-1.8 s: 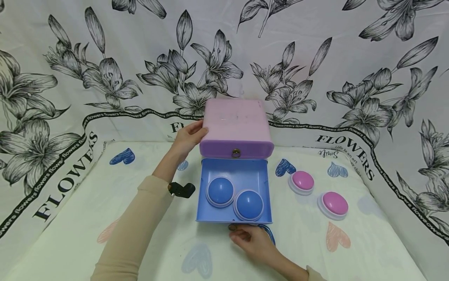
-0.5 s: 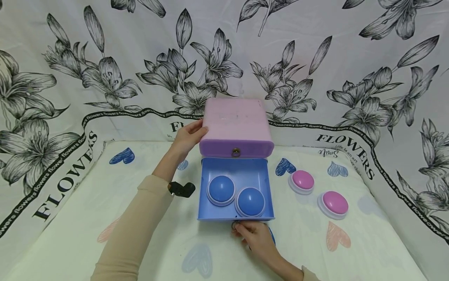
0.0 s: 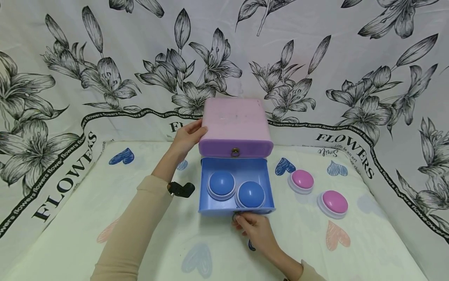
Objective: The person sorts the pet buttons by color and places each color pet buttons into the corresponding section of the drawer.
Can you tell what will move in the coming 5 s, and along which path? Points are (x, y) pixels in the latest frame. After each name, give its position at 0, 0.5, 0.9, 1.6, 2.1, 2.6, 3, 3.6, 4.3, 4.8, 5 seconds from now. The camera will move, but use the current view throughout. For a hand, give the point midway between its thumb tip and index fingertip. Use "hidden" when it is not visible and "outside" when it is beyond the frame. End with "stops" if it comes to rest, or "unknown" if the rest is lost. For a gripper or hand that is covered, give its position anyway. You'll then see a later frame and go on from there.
blue plastic drawer: (236, 187) (235, 184) (234, 181) (235, 172) (234, 168) (234, 164) stops
right hand: (230, 221) (228, 212) (227, 206) (227, 187) (227, 178) (226, 173) (226, 173) (230, 180) (229, 186) (226, 183) (224, 184)

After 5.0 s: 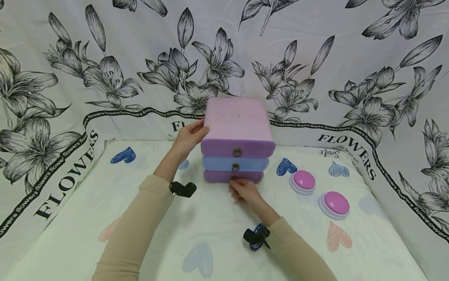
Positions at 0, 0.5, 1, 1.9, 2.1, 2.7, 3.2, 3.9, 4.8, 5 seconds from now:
purple plastic drawer: (233, 177) (233, 177) (233, 177) (233, 179) (233, 180) (233, 184) (233, 186) (234, 190) (234, 196) (234, 198)
right hand: (225, 184) (225, 184) (225, 184) (226, 189) (226, 191) (225, 200) (225, 206) (226, 212) (227, 228) (227, 231)

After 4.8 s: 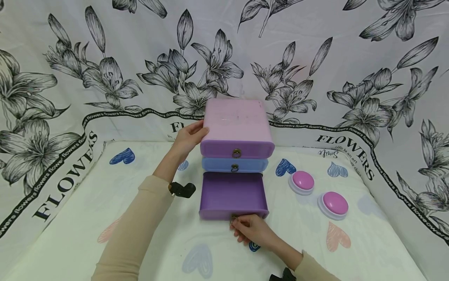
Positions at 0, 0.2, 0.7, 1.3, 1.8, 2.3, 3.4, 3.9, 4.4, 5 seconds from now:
right hand: (226, 229) (226, 232) (226, 237) (227, 241) (228, 245) (230, 246) (279, 193) (308, 184) (329, 188) (336, 199)

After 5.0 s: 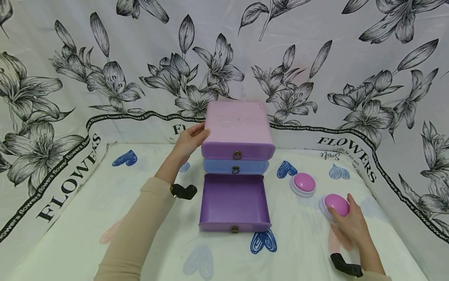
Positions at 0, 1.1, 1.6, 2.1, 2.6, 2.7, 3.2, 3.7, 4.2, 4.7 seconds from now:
pink pet button: (335, 206) (329, 201) (306, 191) (282, 188) (254, 193) (248, 194) (228, 197) (219, 200) stops
right hand: (337, 201) (328, 198) (304, 189) (278, 187) (249, 192) (244, 193) (224, 196) (212, 201) stops

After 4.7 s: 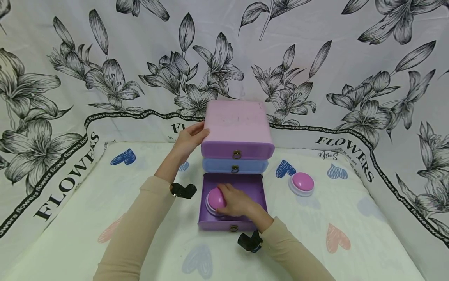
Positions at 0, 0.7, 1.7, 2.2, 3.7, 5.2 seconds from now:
pink pet button: (302, 183) (302, 183) (302, 183) (301, 182) (300, 181) (259, 188)
right hand: (212, 199) (225, 186) (289, 169) (299, 175) (299, 178) (254, 187)

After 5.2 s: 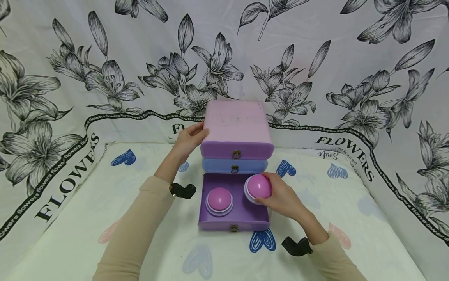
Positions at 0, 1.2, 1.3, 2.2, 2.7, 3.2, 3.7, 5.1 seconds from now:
pink pet button: (258, 188) (245, 196) stops
right hand: (254, 188) (239, 197) (239, 196) (235, 195) (235, 217) (233, 238) (232, 239) (227, 231)

